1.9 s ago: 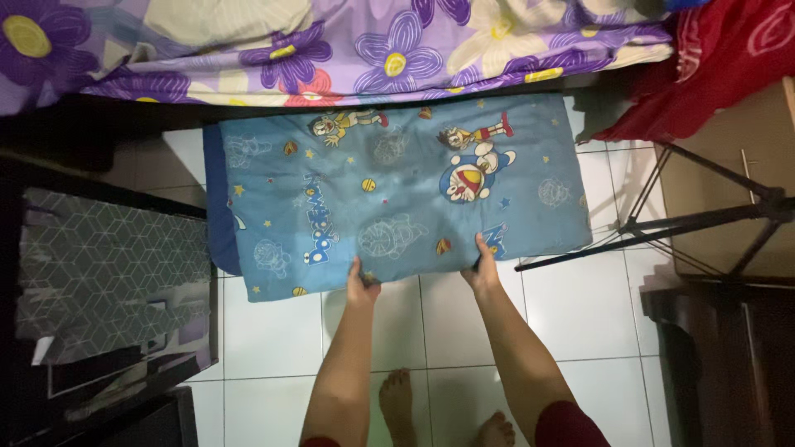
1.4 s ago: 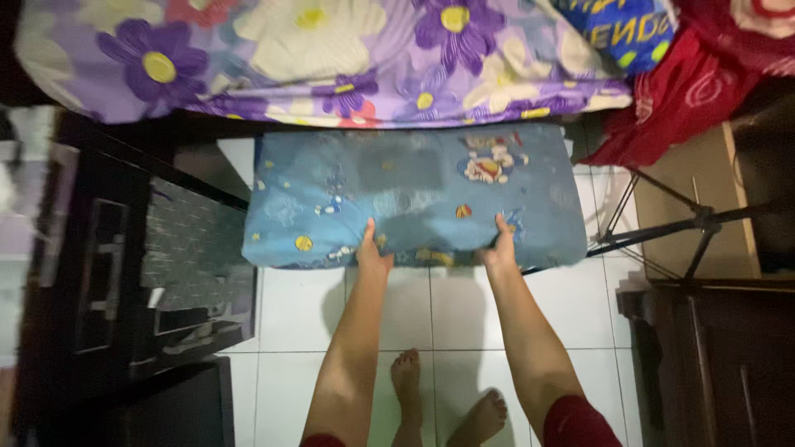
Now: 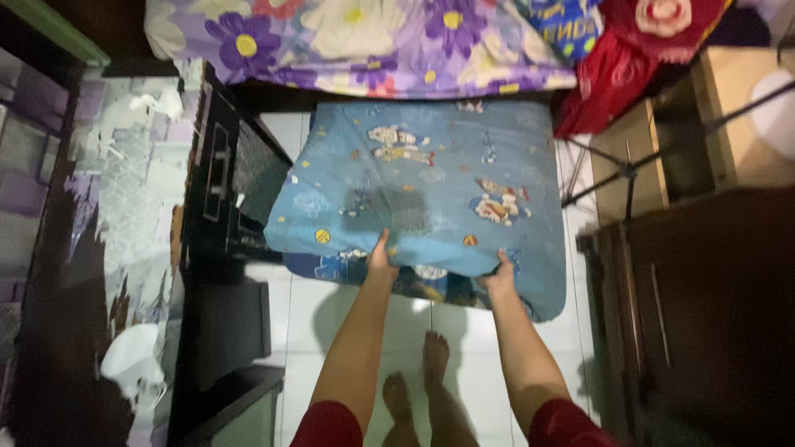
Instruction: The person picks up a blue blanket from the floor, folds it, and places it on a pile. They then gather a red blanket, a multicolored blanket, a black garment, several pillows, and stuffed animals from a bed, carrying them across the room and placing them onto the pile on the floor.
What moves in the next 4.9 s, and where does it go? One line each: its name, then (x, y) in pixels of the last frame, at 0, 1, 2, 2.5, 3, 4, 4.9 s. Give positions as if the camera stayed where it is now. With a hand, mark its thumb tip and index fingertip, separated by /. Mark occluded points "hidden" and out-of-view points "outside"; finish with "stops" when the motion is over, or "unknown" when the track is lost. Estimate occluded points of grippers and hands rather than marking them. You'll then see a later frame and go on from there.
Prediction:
blue Doraemon folded mattress: (422, 199) (432, 217) (422, 216) (434, 237) (419, 281) outside outside
left hand: (385, 228)/(385, 229) (379, 326)/(383, 317) (406, 284)/(414, 277) (400, 296)/(411, 288) (378, 365)/(397, 350) outside outside
right hand: (499, 241)/(484, 236) (492, 313)/(482, 306) (492, 293)/(480, 290) (481, 308)/(472, 303) (487, 371)/(473, 358) outside outside

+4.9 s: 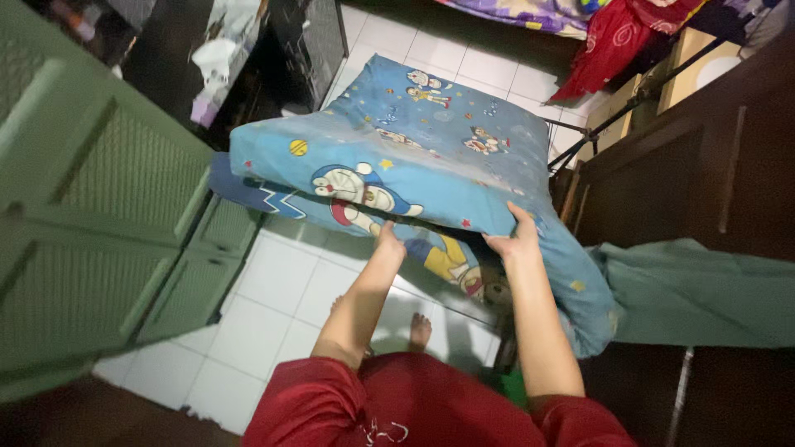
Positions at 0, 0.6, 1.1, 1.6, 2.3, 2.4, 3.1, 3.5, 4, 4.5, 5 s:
blue Doraemon folded mattress: (422, 186) (461, 213) (364, 211) (311, 191) (277, 70) (277, 48) (288, 33) (242, 68) (213, 114) (187, 140) (137, 231)
left hand: (393, 208)/(403, 208) (371, 210)/(389, 204) (317, 183)/(338, 173) (257, 166)/(260, 187) (250, 43)/(255, 73) outside/(209, 3) outside (118, 38)/(64, 49) (123, 133)/(93, 157) (82, 219)/(115, 230) outside
right hand: (509, 203)/(501, 198) (506, 133)/(498, 123) (411, 67)/(420, 71) (328, 56)/(336, 32) outside outside outside outside outside outside outside

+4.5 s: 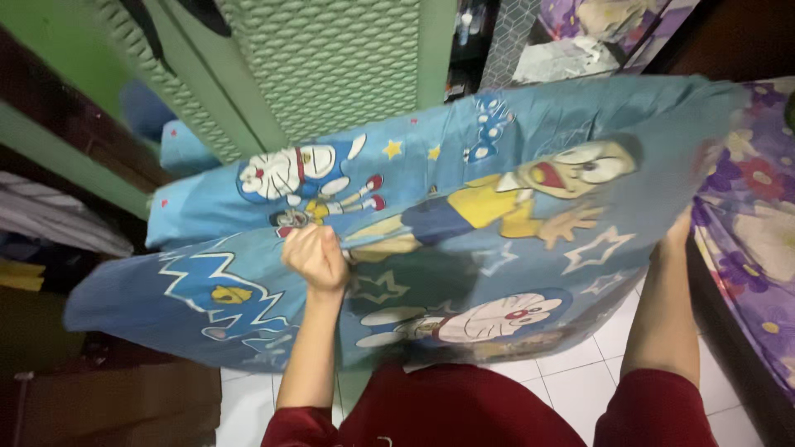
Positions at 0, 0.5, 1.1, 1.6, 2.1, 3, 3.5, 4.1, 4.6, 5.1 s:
blue Doraemon folded mattress: (422, 230) (356, 237) (346, 266) (336, 259) outside stops
left hand: (329, 228)/(334, 240) (218, 159)/(227, 185) (367, 196)/(346, 205) (567, 260)/(544, 259) (695, 273)/(676, 275) outside outside outside outside outside
right hand: (678, 181)/(663, 166) (596, 180)/(586, 175) (582, 229)/(579, 223) (565, 259)/(583, 243) (688, 320)/(701, 294) outside outside outside outside outside

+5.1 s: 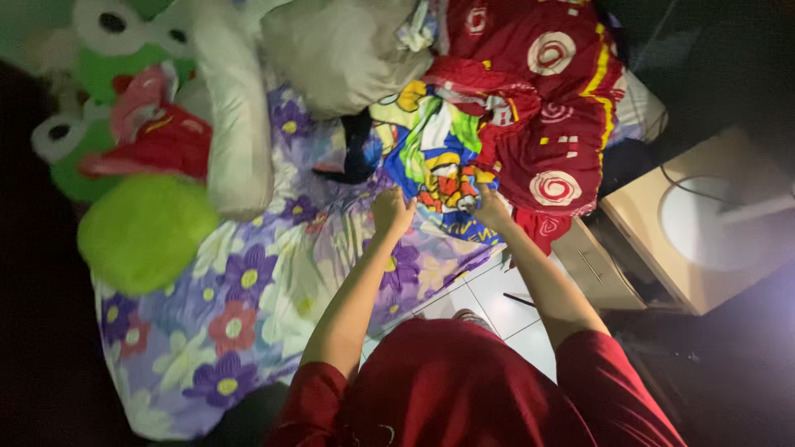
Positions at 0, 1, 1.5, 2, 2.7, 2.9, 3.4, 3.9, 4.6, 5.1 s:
red patterned blanket: (534, 118) (503, 99) (499, 105) (493, 102) (483, 111) (478, 123) (527, 189) (535, 297) outside outside
left hand: (414, 199)/(400, 192) (483, 112)/(476, 100) (484, 116)/(480, 103) (494, 124)/(487, 116) (497, 159)/(507, 155) (506, 211)/(509, 211) (516, 198)/(557, 152) (576, 309)/(599, 301) outside outside
right hand: (464, 206)/(475, 175) (553, 127)/(597, 118) (540, 127)/(578, 128) (505, 159)/(499, 152) (516, 187)/(542, 163) (502, 184)/(535, 162) (624, 265)/(636, 259) outside outside outside

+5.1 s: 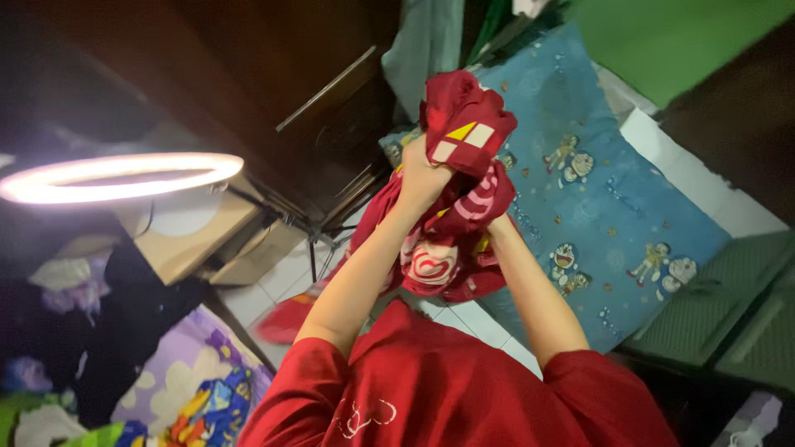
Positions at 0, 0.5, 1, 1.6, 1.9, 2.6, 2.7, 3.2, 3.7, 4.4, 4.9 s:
red patterned blanket: (447, 186) (555, 132) (535, 112) (541, 112) (596, 92) (561, 94) (533, 129) (481, 198) stops
left hand: (460, 151)/(456, 134) (533, 148)/(540, 86) (493, 101)/(492, 48) (500, 98)/(498, 52) (515, 118)/(500, 49) outside (525, 31)/outside (467, 174)/(461, 162) (377, 223)/(367, 209) (260, 387)/(249, 388) outside
right hand: (483, 155)/(490, 144) (590, 111)/(599, 97) (586, 81)/(601, 68) (577, 87)/(590, 75) (651, 44)/(669, 30) (592, 131)/(600, 121) (576, 140)/(584, 131) (500, 185)/(507, 156) (396, 218)/(387, 192) (276, 355)/(251, 350) (231, 416)/(202, 421)

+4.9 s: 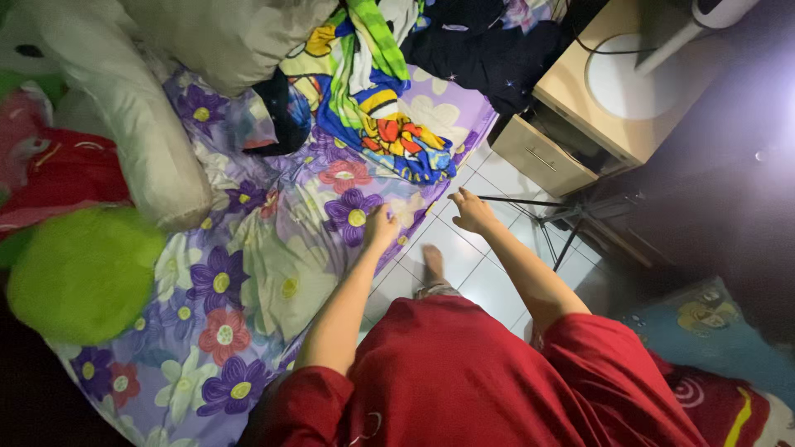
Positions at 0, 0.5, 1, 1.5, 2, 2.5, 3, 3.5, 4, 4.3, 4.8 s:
multicolored cartoon blanket: (366, 93) (366, 93) (371, 60) (366, 59) (365, 59) (387, 80) (409, 81) (477, 192) (487, 272) (516, 341) outside
left hand: (397, 213)/(390, 200) (371, 158)/(362, 145) (357, 139)/(354, 131) (356, 146)/(355, 143) (340, 116)/(353, 119) (374, 145)/(380, 129) (300, 94)/(320, 99) (465, 209)/(489, 182) (532, 348)/(565, 333) outside outside
right hand: (455, 221)/(449, 195) (435, 161)/(431, 138) (408, 131)/(425, 114) (403, 137)/(424, 115) (384, 142)/(384, 146) (399, 86)/(389, 89) (447, 117)/(449, 96) (511, 209)/(524, 194) (497, 337)/(538, 308) (528, 390)/(564, 386) outside

